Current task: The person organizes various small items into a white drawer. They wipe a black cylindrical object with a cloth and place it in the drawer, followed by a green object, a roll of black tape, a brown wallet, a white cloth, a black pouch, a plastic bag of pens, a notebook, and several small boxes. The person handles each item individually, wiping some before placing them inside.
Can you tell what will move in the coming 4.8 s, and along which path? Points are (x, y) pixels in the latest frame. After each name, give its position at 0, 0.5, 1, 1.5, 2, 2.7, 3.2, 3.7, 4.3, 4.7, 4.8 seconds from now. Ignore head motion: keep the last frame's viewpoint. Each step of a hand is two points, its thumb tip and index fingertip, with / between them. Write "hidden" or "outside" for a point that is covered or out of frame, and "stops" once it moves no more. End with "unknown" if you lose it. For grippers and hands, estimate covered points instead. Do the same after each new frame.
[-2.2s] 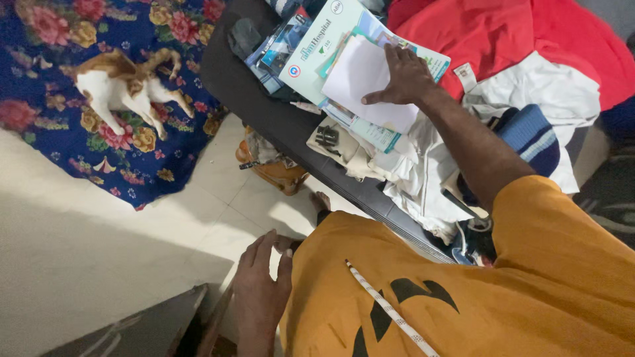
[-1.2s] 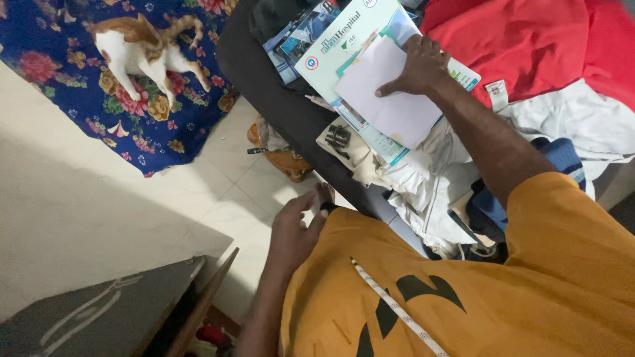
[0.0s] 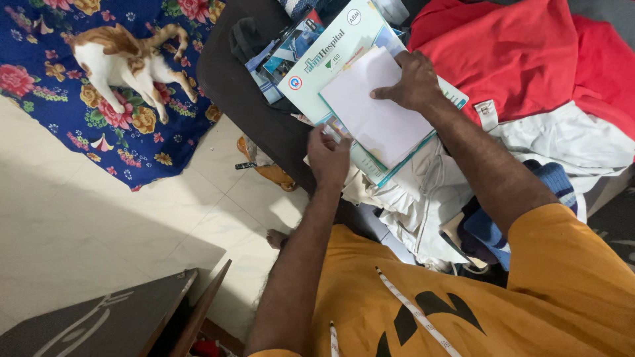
green hospital folder with white papers: (369, 91) (360, 96) (348, 112) (311, 137) (237, 181) (229, 269) outside outside outside outside outside
left hand: (351, 139)/(326, 126) (342, 136)/(332, 130) (340, 140)/(332, 134) (295, 177)/(288, 166) (242, 243)/(231, 244) outside outside outside outside outside outside
right hand: (373, 97)/(397, 62) (376, 89)/(407, 48) (364, 93)/(384, 57) (328, 128)/(344, 79) (382, 173)/(315, 169) (317, 228)/(288, 194) outside outside outside outside outside

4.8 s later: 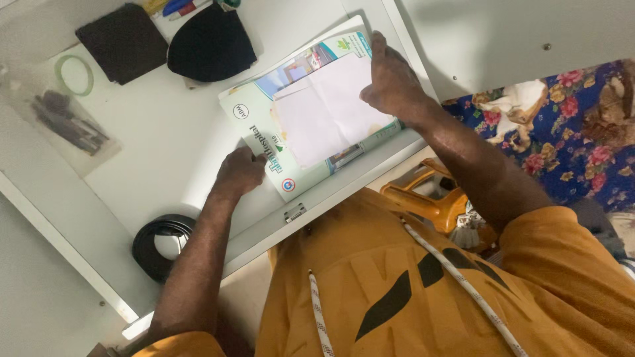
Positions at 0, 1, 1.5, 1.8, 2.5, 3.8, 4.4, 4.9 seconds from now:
green hospital folder with white papers: (310, 109) (306, 102) (372, 126) stops
small white printed card: outside outside outside outside outside (527, 196) (410, 113) (389, 150)
left hand: (266, 155)/(256, 163) (297, 141)/(285, 92) (412, 208)/(409, 172) (456, 241)/(459, 207) (573, 270)/(589, 244) (608, 209)/(617, 180) (403, 117)/(401, 105) (370, 163)/(356, 151)
right hand: (367, 92)/(382, 29) (362, 107)/(338, 50) (436, 201)/(447, 163) (496, 235)/(512, 204) outside (583, 224)/(627, 190) (512, 202)/(544, 163) (514, 242)/(545, 208)

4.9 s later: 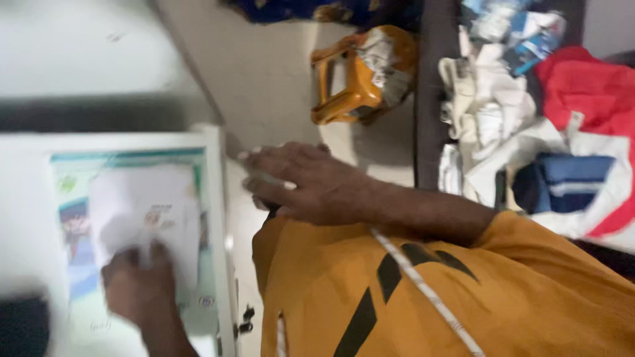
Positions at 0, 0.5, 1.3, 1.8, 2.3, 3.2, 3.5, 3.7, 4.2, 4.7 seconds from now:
black and blue Paruma packet: (536, 49) (536, 49) (541, 40) (543, 30) (418, 20) (285, 232) (226, 333) outside outside outside
left hand: (158, 246)/(134, 252) (241, 207)/(223, 205) (357, 123)/(347, 108) (406, 100)/(397, 79) (395, 30)/(383, 17) (253, 213)/(253, 215) (212, 295)/(210, 293) (203, 345)/(195, 340) outside outside
right hand: (277, 216)/(244, 183) (405, 94)/(412, 67) (502, 45)/(549, 40) (511, 55)/(547, 38) (406, 83)/(431, 28) (313, 161)/(308, 151) (254, 222)/(247, 213) (205, 270)/(198, 261) outside outside

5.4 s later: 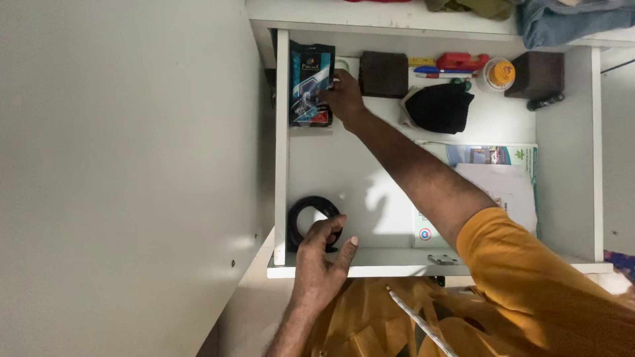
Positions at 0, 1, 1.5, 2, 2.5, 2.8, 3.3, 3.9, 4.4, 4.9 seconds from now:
black and blue Paruma packet: (312, 85) (242, 110) stops
left hand: (355, 240)/(343, 219) (414, 250)/(409, 231) (502, 334)/(508, 312) outside outside outside outside outside outside outside
right hand: (314, 92)/(322, 72) (412, 229)/(414, 200) (510, 337)/(520, 308) outside outside outside outside outside outside outside

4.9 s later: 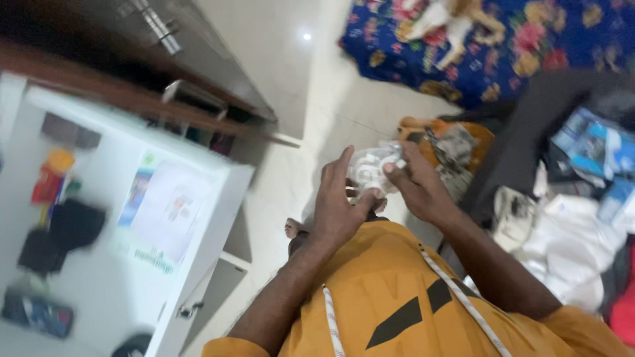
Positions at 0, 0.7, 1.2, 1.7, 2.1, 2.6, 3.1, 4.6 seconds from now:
clear bag of white clips: (375, 169) (31, 333) (15, 247) outside (7, 253) outside stops
torn blue Paruma packet: (607, 149) (607, 149) (607, 149) (607, 149) (607, 149) (607, 149) (607, 149) (504, 176)
left hand: (376, 193)/(350, 145) (103, 311)/(58, 292) outside outside/(42, 350) outside/(46, 346) (73, 347)/(48, 332) (136, 315)/(113, 286) (328, 257)/(323, 225)
right hand: (388, 166)/(386, 148) (124, 269)/(118, 253) (31, 230)/(46, 224) (15, 248)/(8, 242) (39, 241)/(22, 236) (3, 294)/outside (149, 302)/(147, 263) (513, 177)/(514, 162)

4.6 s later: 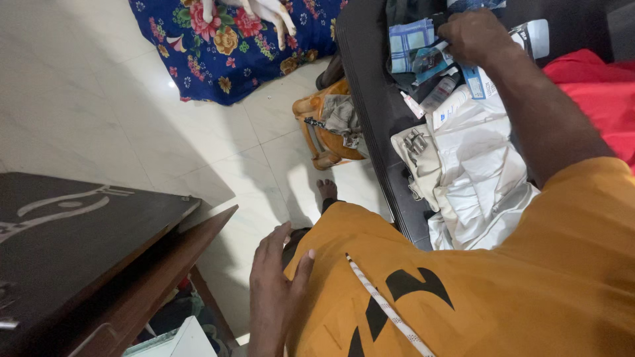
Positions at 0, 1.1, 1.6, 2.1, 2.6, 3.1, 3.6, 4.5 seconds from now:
torn blue Paruma packet: (440, 56) outside outside outside outside outside outside hidden
left hand: (309, 254)/(287, 224) outside/(185, 352) outside outside outside outside outside outside
right hand: (449, 51)/(442, 35) (227, 345)/(205, 318) outside outside outside outside outside outside

